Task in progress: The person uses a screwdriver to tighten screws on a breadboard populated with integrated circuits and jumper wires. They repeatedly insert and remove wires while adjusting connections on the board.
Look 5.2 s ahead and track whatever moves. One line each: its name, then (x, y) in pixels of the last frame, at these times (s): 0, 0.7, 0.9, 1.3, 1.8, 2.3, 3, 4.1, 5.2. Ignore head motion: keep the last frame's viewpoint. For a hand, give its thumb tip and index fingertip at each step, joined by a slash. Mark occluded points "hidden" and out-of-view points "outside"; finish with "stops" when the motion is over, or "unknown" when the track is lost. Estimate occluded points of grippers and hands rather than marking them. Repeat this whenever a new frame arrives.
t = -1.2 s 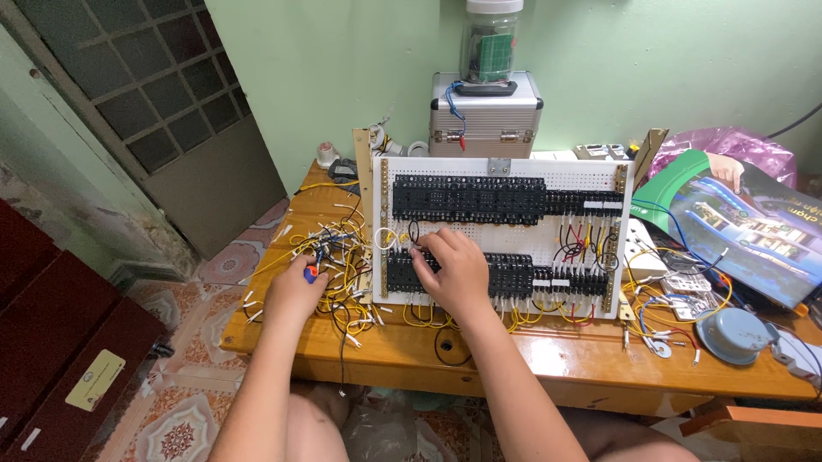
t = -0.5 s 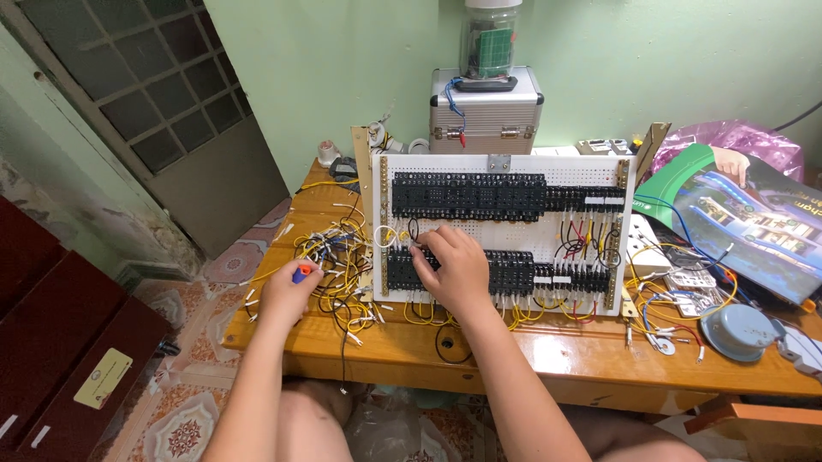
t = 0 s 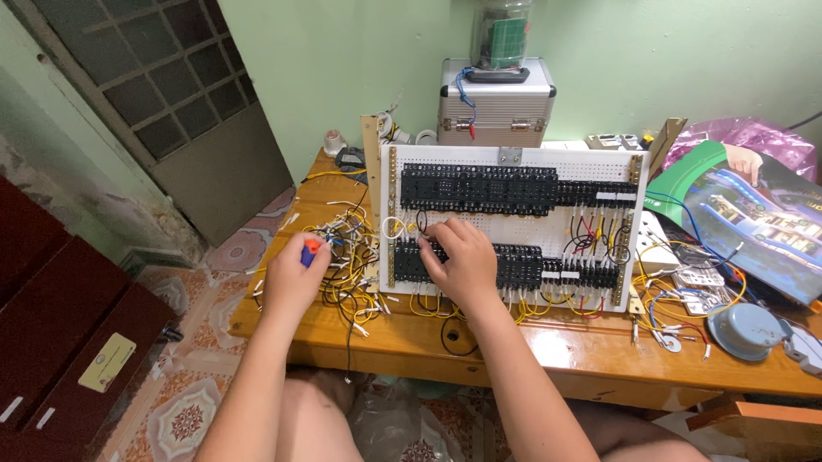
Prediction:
blue screwdriver with orange cap: (308, 253) (306, 250) (311, 245) (299, 240) (338, 245) (337, 240) (310, 212) (310, 212) (415, 303)
short blue jumper wire: hidden hidden hidden hidden hidden hidden hidden (339, 227) (455, 289)
left hand: (324, 247)/(322, 245) (315, 261)/(312, 256) (318, 256)/(319, 242) (309, 251)/(306, 237) (352, 248)/(347, 241) (341, 250)/(338, 242) (329, 220)/(325, 226) (327, 222)/(328, 226) (443, 296)/(438, 292)
right hand: (422, 242)/(426, 237) (421, 240)/(426, 239) (420, 240)/(425, 239) (418, 241)/(425, 239) (420, 243)/(426, 239) (422, 243)/(427, 238) (421, 241)/(428, 236) (421, 241)/(426, 237) (471, 288)/(458, 286)

